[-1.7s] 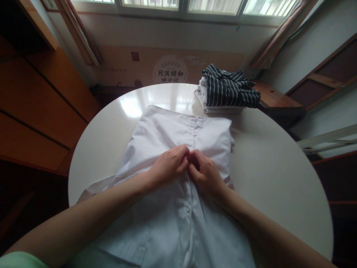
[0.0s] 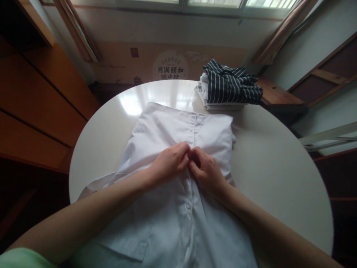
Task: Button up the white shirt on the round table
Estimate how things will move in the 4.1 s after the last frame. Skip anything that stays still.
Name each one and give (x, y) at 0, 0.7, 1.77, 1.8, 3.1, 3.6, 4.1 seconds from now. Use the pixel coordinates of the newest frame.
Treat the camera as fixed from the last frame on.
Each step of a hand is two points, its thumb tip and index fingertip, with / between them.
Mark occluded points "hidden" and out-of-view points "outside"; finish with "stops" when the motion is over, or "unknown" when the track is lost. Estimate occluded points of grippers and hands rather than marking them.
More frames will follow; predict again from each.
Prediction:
left hand: (187, 156)/(188, 158) (186, 156)/(188, 158) (189, 156)/(190, 157) (189, 156)/(190, 157) (188, 154)/(189, 145) (189, 155)/(186, 154) (188, 155)/(185, 153)

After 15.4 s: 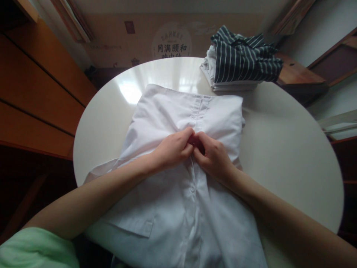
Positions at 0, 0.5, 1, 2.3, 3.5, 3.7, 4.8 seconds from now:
right hand: (195, 147)/(194, 148) (195, 147)/(194, 148) (195, 147)/(194, 147) (195, 147)/(194, 148) (195, 148)/(193, 145) (195, 147)/(193, 147) (195, 141)/(194, 130)

